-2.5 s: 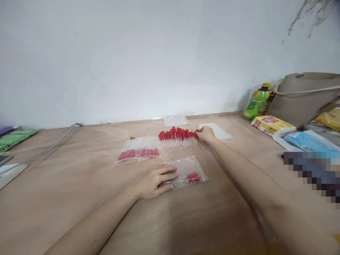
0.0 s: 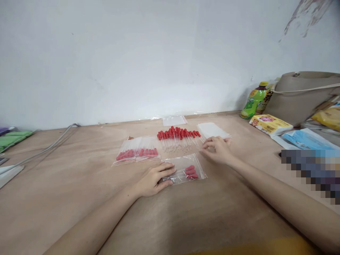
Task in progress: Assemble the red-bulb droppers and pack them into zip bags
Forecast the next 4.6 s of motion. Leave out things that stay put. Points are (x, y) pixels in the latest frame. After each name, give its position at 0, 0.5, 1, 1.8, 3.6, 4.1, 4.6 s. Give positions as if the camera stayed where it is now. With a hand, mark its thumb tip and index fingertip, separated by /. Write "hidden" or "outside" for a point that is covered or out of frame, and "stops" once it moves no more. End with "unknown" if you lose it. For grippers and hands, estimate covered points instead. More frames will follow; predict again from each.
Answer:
red-bulb dropper: (199, 136) (198, 135) (208, 143) (202, 153) (185, 167) stops
red-bulb dropper: hidden hidden (196, 136) (196, 136) hidden (210, 146) (207, 151)
right hand: (201, 150)/(203, 151) (196, 134)/(201, 136) (207, 140)/(212, 133) (208, 148)/(209, 147) unknown

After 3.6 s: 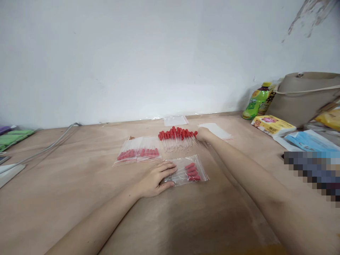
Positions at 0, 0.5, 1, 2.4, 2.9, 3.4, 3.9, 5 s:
clear zip bag of droppers: (185, 171) (185, 171) (185, 171) (185, 171) (186, 171) (187, 165) (169, 165) (146, 151)
clear zip bag: hidden hidden hidden hidden (216, 132) (216, 132) (216, 132) (185, 139)
red-bulb dropper: hidden (212, 147) (210, 152) (187, 163) (185, 164) hidden hidden hidden
left hand: (174, 185)/(180, 170) (173, 185)/(179, 170) (173, 186)/(179, 170) (174, 185)/(179, 167) (174, 186)/(181, 169) (171, 174)/(173, 158) (163, 154)/(163, 149) (159, 159)/(157, 147)

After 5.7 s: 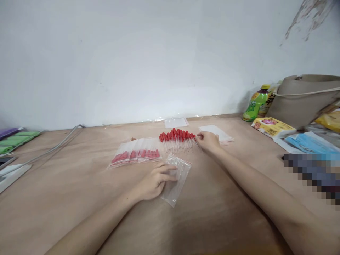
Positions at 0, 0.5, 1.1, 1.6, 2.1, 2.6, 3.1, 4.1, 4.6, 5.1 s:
clear zip bag: (175, 178) (179, 173) (179, 173) (180, 172) (180, 172) (182, 169) stops
red-bulb dropper: (195, 138) (202, 135) (201, 154) (193, 169) (186, 174) stops
red-bulb dropper: hidden hidden hidden hidden (193, 138) (193, 138) (193, 138) (197, 138) (207, 149) (199, 157)
left hand: (170, 180)/(181, 179) (172, 187)/(184, 179) (176, 192)/(183, 177) (176, 183)/(181, 166) (178, 184)/(183, 167) (174, 183)/(180, 170) (172, 182)/(179, 174) (169, 179)/(176, 170) (171, 181)/(176, 170) (172, 181)/(175, 164)
right hand: (197, 137)/(197, 137) (200, 134)/(198, 135) (201, 151)/(204, 150) (197, 171)/(198, 168) (193, 174)/(190, 172) (197, 175)/(196, 174) (195, 165)/(198, 174) (197, 140)/(197, 130) (203, 150)/(211, 136) (203, 155)/(203, 153)

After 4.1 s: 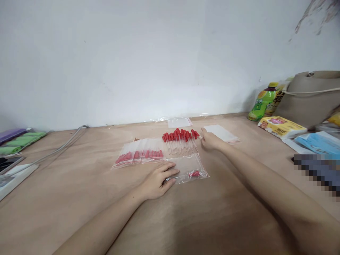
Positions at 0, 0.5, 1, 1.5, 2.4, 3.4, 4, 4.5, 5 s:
red-bulb dropper: (201, 138) (212, 149) (203, 158) (192, 170) (189, 172) (189, 172) hidden hidden hidden
red-bulb dropper: hidden hidden hidden hidden hidden (197, 164) (188, 169) stops
red-bulb dropper: hidden hidden hidden hidden hidden (198, 138) (198, 138) (200, 139) (207, 152)
right hand: (202, 140)/(200, 130) (208, 150)/(216, 136) (208, 155)/(208, 153) (200, 169)/(196, 168) unknown

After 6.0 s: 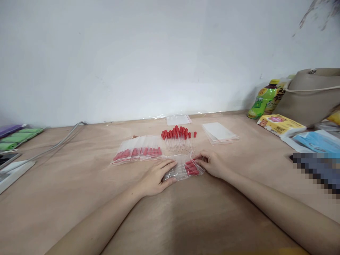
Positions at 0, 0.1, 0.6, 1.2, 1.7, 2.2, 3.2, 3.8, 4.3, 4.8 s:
clear zip bag: (184, 167) (184, 167) (184, 166) (184, 166) (185, 166) (184, 166) (184, 165) (185, 166) (184, 151) (154, 150)
red-bulb dropper: (195, 137) (195, 137) (195, 137) (203, 130) (209, 146) (199, 154) (185, 158) (184, 161) hidden hidden
right hand: (195, 160)/(194, 161) (196, 160)/(193, 161) (198, 141)/(200, 141) (203, 127)/(202, 129) (209, 144)/(213, 141) (204, 151)/(207, 150) (189, 155)/(186, 159) (194, 153)/(196, 155) (197, 147)/(194, 147) (196, 150)/(196, 152)

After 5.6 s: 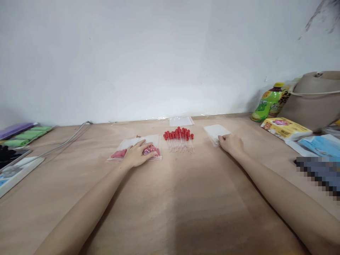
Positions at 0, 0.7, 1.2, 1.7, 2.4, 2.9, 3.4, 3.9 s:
clear zip bag: (217, 135) (169, 175) (175, 174) (176, 174) (178, 172) (178, 170) stops
red-bulb dropper: hidden (188, 135) (189, 134) (198, 138) (203, 158) (192, 168) (187, 170) (184, 168)
left hand: (155, 153)/(152, 143) (158, 157)/(162, 147) (174, 184)/(180, 171) (173, 182)/(180, 171) (174, 182)/(181, 169) (176, 179)/(182, 164) (176, 177)/(181, 164) (174, 174)/(179, 165)
right hand: (220, 137)/(221, 141) (184, 190)/(179, 188) (188, 133)/(189, 132) (200, 127)/(200, 131) (208, 148)/(210, 148) (197, 171)/(197, 167) (193, 173)/(193, 170) (190, 171)/(191, 168)

